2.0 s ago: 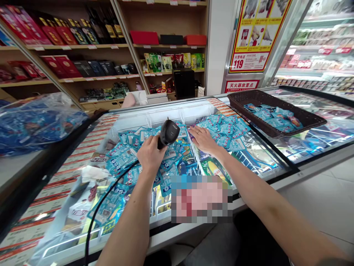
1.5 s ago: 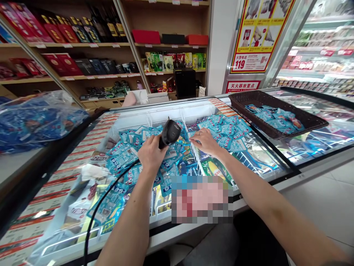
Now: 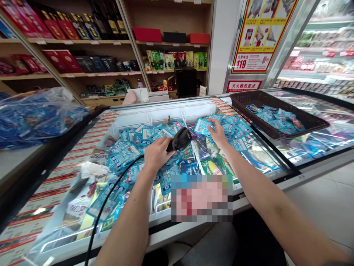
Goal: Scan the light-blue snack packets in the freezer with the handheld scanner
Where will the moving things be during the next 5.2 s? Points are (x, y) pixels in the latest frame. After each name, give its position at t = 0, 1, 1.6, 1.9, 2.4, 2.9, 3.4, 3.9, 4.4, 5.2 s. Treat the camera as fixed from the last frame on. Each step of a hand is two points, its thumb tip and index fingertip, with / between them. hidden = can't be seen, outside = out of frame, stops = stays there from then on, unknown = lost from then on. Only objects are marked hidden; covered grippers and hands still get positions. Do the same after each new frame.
black handheld barcode scanner: (180, 140) (182, 141) (182, 141) (182, 141) (177, 137) (175, 133) (171, 128) (166, 124) (166, 133) (163, 134)
light-blue snack packet: (204, 127) (203, 126) (204, 126) (204, 126) (214, 124) (217, 126) hidden hidden hidden hidden
right hand: (209, 127)/(208, 121) (208, 126)/(208, 122) (208, 127)/(208, 122) (209, 126)/(209, 120) (212, 127)/(214, 120) (213, 127)/(213, 124) (206, 132)/(204, 130) (200, 138)/(198, 136) (189, 150)/(180, 145) (185, 146)/(181, 141)

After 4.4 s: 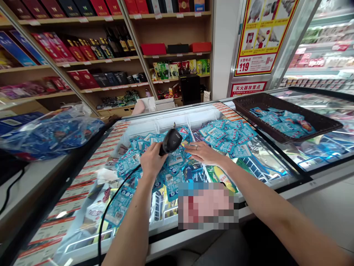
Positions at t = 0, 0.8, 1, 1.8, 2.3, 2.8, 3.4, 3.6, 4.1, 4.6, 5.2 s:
black handheld barcode scanner: (171, 141) (169, 143) (169, 142) (171, 144) (174, 146) (177, 148) (179, 149) (179, 150) (179, 149) (177, 147) (175, 145)
light-blue snack packet: hidden (182, 147) (183, 148) (190, 144) (201, 135) (202, 135) (202, 135) (202, 135) (202, 135) (218, 130) (217, 132)
left hand: (166, 151)/(164, 145) (165, 152)/(162, 145) (165, 152)/(162, 145) (165, 153)/(164, 146) (167, 154)/(166, 147) (170, 156)/(170, 149) (171, 158)/(172, 150) (171, 158)/(172, 150) (172, 158)/(172, 149) (171, 156)/(170, 149) (170, 154)/(168, 147)
right hand: (193, 156)/(185, 152) (190, 153)/(186, 148) (190, 151)/(191, 149) (194, 150)/(195, 139) (207, 136)/(206, 132) (209, 134)/(207, 130) (209, 134)/(207, 130) (209, 134)/(207, 130) (210, 134)/(208, 130) (227, 130)/(224, 124) (210, 138)/(211, 134)

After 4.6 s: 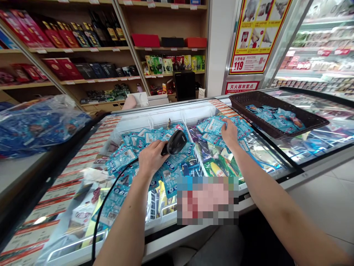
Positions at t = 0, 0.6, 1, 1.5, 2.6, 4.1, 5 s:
light-blue snack packet: hidden (186, 147) (188, 146) (198, 134) (201, 131) (201, 131) (209, 132)
right hand: (225, 125)/(222, 120) (208, 133)/(209, 129) (189, 152)/(191, 142) (203, 138)/(204, 129) (206, 134)/(207, 127) (205, 134)/(206, 127) (208, 133)/(206, 130)

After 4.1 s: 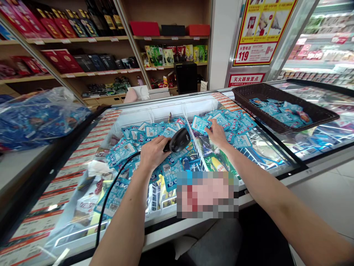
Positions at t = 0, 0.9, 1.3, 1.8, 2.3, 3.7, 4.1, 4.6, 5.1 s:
black handheld barcode scanner: (178, 140) (172, 131) (171, 127) (174, 127) (173, 133) (179, 139) stops
light-blue snack packet: (201, 125) (210, 126) hidden hidden hidden hidden hidden hidden hidden
light-blue snack packet: hidden hidden (185, 143) (190, 142) (193, 140) (200, 125) stops
left hand: (171, 149)/(171, 141) (167, 141)/(164, 134) (168, 139)/(164, 132) (172, 139)/(167, 133) (169, 143)/(165, 135) (172, 146)/(172, 138) stops
right hand: (206, 128)/(207, 121) (209, 128)/(206, 124) (192, 153)/(187, 150) (195, 145)/(196, 135) (193, 145)/(196, 133) (208, 125)/(204, 116) stops

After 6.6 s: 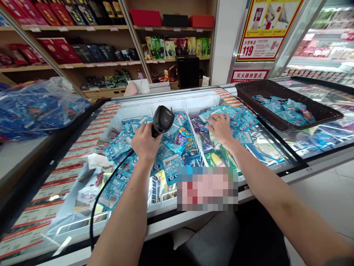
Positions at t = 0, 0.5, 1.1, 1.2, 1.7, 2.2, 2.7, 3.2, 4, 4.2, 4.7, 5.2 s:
black handheld barcode scanner: (162, 120) (155, 119) (158, 119) (158, 120) (171, 125) (179, 132) (180, 133) (170, 124) (163, 115) (163, 115) (157, 121) (154, 123)
light-blue snack packet: (173, 168) (174, 168) (187, 143) (187, 141) (197, 126) (200, 122) (200, 122) (211, 118) hidden hidden hidden hidden
left hand: (161, 132)/(155, 125) (156, 129)/(148, 124) (157, 130)/(151, 125) (158, 130)/(151, 124) (167, 135)/(164, 129) (170, 140)/(171, 132) (171, 141)/(173, 133) (165, 135)/(162, 127) (163, 126)/(157, 123) (161, 125)/(156, 121) (154, 131)/(150, 125) (150, 134)/(146, 127)
right hand: (206, 126)/(205, 122) (188, 160)/(181, 160) (189, 146)/(191, 141) (188, 146)/(191, 135) (201, 129)/(201, 122) (208, 123)/(206, 117) (208, 123)/(206, 117) (218, 116)/(218, 110) (202, 130)/(198, 125) (204, 128)/(202, 126) (188, 129)/(186, 122) (169, 134)/(171, 121)

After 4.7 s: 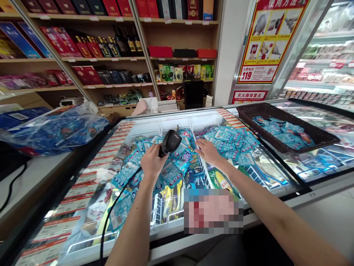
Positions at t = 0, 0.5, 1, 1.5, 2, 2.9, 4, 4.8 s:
black handheld barcode scanner: (170, 143) (167, 145) (170, 146) (175, 148) (187, 152) (188, 154) (180, 148) (177, 146)
light-blue snack packet: (185, 143) (183, 148) (195, 154) (208, 145) (207, 142) (207, 144) (213, 143) hidden
left hand: (167, 152)/(164, 147) (163, 155)/(160, 148) (166, 155)/(163, 149) (169, 157)/(168, 150) (180, 160)/(179, 153) (182, 162)/(181, 155) (177, 157)/(173, 150) (175, 155)/(170, 151)
right hand: (196, 150)/(194, 143) (179, 154)/(180, 141) (192, 160)/(195, 145) (209, 148)/(214, 134) (212, 143)/(210, 136) (212, 144)/(208, 137) (213, 145)/(211, 142) (200, 160)/(194, 152)

